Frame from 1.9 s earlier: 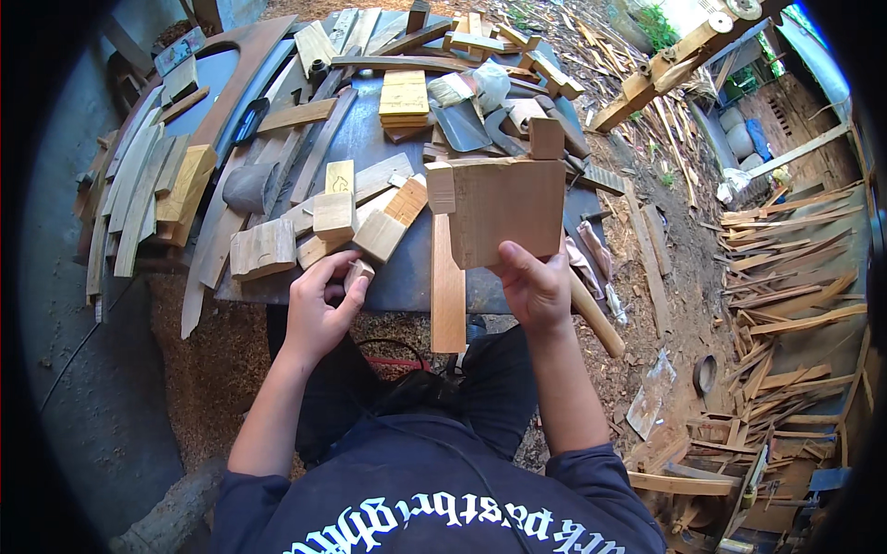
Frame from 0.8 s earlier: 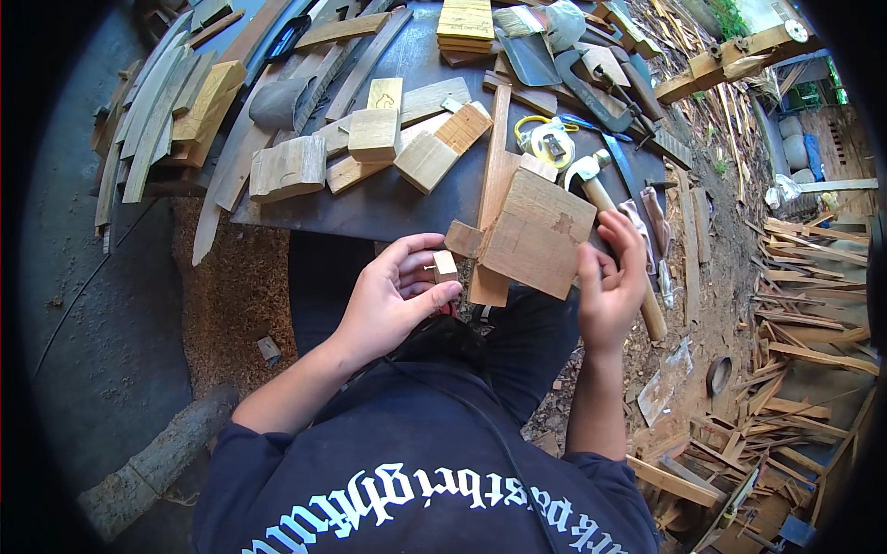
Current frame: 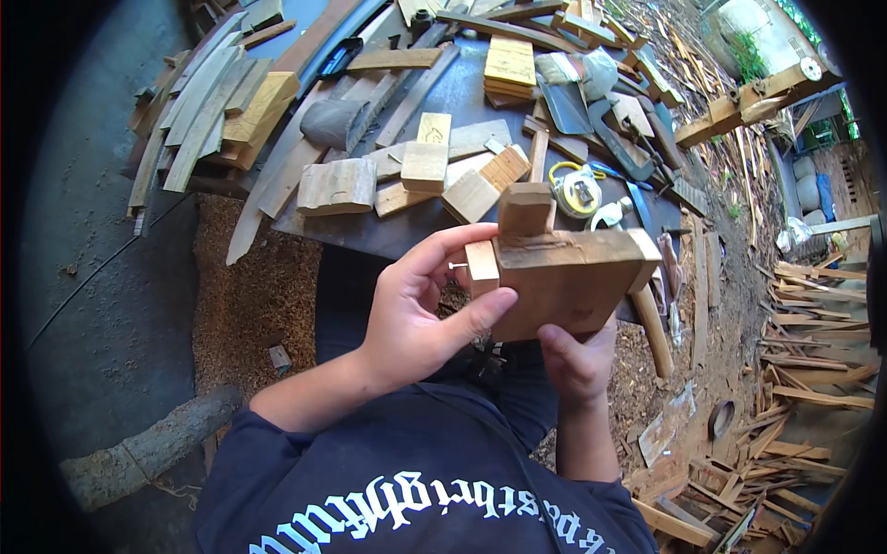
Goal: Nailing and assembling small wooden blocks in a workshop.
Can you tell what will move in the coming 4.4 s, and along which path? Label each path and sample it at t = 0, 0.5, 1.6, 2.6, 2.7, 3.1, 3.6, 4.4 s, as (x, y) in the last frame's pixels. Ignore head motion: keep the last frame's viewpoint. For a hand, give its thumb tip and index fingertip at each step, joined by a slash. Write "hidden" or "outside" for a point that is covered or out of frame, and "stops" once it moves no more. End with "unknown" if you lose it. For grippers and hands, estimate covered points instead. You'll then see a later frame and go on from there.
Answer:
square wooden board with attached blocks: (561, 284) (530, 242) (551, 254) (545, 227) (551, 228) (544, 228) stops
small wooden block with a nail: (481, 266) (555, 245) (559, 218) (582, 229) (587, 232) (577, 233) (576, 232) (574, 220)
left hand: (504, 301)/(491, 224) (538, 270)/(603, 155) (549, 261)/(570, 208) (572, 262)/(594, 202) (578, 265)/(603, 202) (557, 263)/(589, 206) (550, 259)/(582, 201) (557, 251)/(589, 201)
right hand: (541, 328)/(579, 261) (534, 348)/(546, 309) (600, 266)/(614, 231) (587, 262)/(614, 229) (588, 264)/(613, 232) (586, 267)/(611, 236) (583, 268)/(608, 234) (670, 257)/(684, 234)

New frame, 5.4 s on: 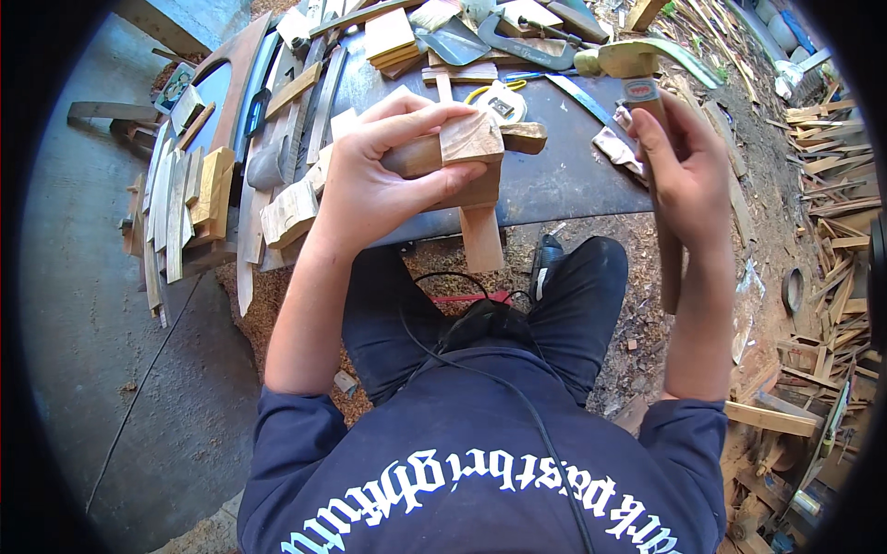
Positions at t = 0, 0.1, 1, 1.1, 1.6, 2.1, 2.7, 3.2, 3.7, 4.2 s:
small wooden block with a nail: (471, 138) (471, 137) (487, 137) (494, 139) (485, 135) (467, 139) (474, 139) (473, 140) (480, 141) (471, 143)
claw hammer with wooden handle: (661, 166) (673, 161) (585, 184) (579, 187) (588, 170) (595, 138) (570, 120) (588, 154) (636, 143) (617, 180)
left hand: (469, 176)/(471, 114) (468, 175)/(471, 113) (487, 178)/(485, 117) (496, 176)/(494, 116) (493, 171)/(486, 114) (472, 175)/(466, 125) (476, 176)/(467, 123) (481, 180)/(472, 134) (483, 179)/(478, 127) (475, 179)/(469, 130)
right hand: (635, 116)/(630, 98) (646, 119)/(638, 94) (597, 150)/(578, 91) (604, 152)/(589, 96) (601, 152)/(587, 93) (591, 144)/(573, 71) (601, 118)/(579, 30) (574, 155)/(561, 81) (653, 147)/(638, 73) (611, 163)/(588, 84)

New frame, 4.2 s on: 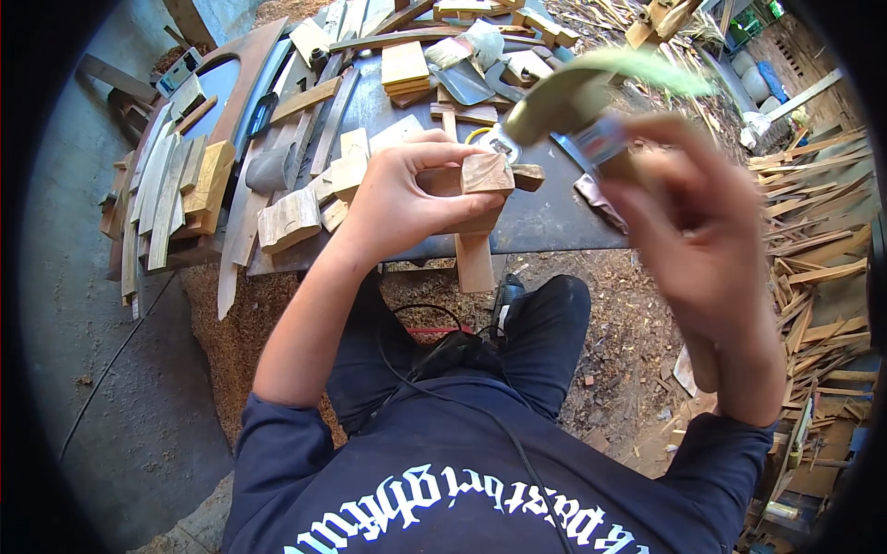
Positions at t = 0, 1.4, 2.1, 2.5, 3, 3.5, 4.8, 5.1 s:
square wooden board with attached blocks: (449, 184) (454, 185) (484, 183) (472, 183) (475, 186) (458, 188) (422, 192) (424, 190)
small wooden block with a nail: (486, 173) (488, 175) (516, 180) (503, 176) (508, 181) (499, 180) hidden (359, 149)
claw hammer with wooden handle: (649, 201) (617, 221) (631, 236) (615, 230) (631, 226) (617, 201) (596, 192) (596, 187)
left hand: (488, 204)/(485, 161) (492, 209)/(489, 164) (510, 214)/(511, 169) (507, 210)/(506, 165) (509, 216)/(507, 166) (499, 217)/(496, 169) (363, 143)/(388, 145) (348, 153)/(383, 145)
right hand: (617, 198)/(609, 138) (591, 214)/(580, 171) (606, 214)/(609, 177) (583, 214)/(580, 191) (602, 210)/(597, 186) (595, 190)/(593, 163) (573, 183)/(581, 162) (570, 172)/(581, 150)

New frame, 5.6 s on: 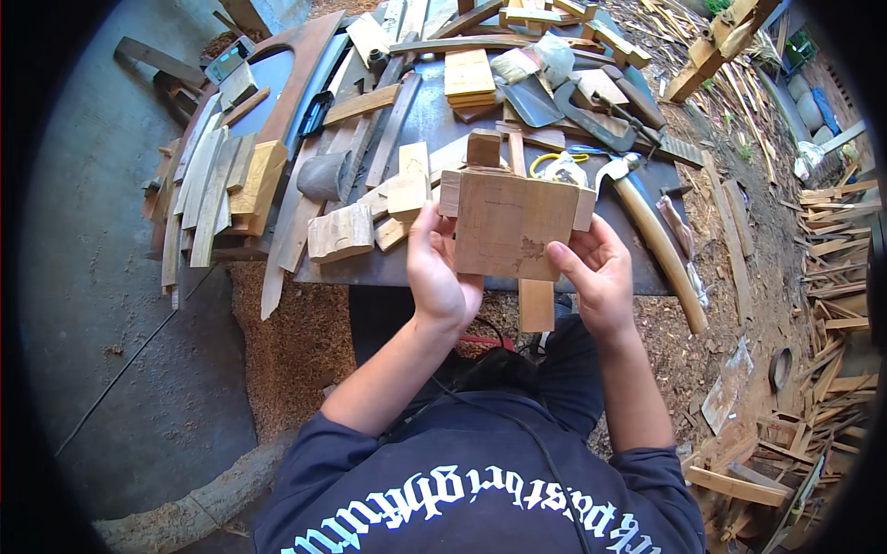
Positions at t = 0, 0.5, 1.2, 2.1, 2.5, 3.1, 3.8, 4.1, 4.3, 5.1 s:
square wooden board with attached blocks: (514, 224) (591, 240) (639, 281) (643, 293) (612, 281) (611, 272) (608, 276) (607, 278) (604, 278) (593, 269)
small wooden block with a nail: (449, 193) (531, 217) (570, 259) (576, 269) (555, 256) (561, 246) (560, 251) (560, 254) (559, 253) (549, 245)
left hand: (417, 205)/(464, 185) (538, 229)/(543, 224) (584, 289)/(568, 273) (588, 305)/(578, 277) (571, 273)/(560, 264) (575, 268)/(570, 246) (575, 274)/(567, 257) (577, 277)/(564, 259) (576, 276)/(563, 257) (567, 260)/(554, 242)
right hand: (549, 249)/(556, 208) (629, 251)/(621, 219) (712, 281)/(689, 244) (717, 303)/(705, 260) (681, 265)/(660, 235) (666, 257)/(647, 239) (664, 261)/(643, 245) (662, 261)/(640, 247) (659, 262)/(636, 247) (641, 255)/(623, 241)

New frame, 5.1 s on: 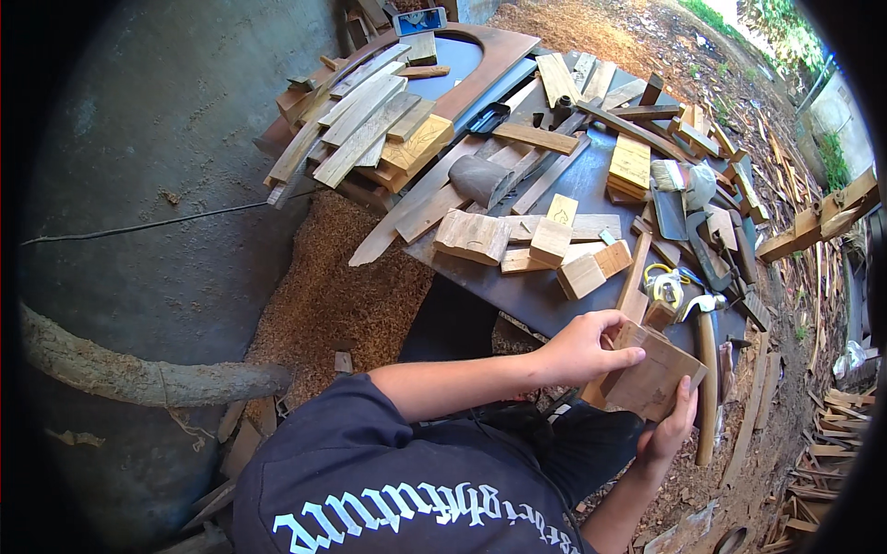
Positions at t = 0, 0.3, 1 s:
small wooden block with a nail: (628, 338) (624, 328) (612, 327)
left hand: (642, 357)/(634, 338) (637, 344)/(629, 329) (623, 345)/(618, 332)
right hand: (692, 380)/(681, 363) (687, 363)/(679, 350) (680, 351)/(668, 344)

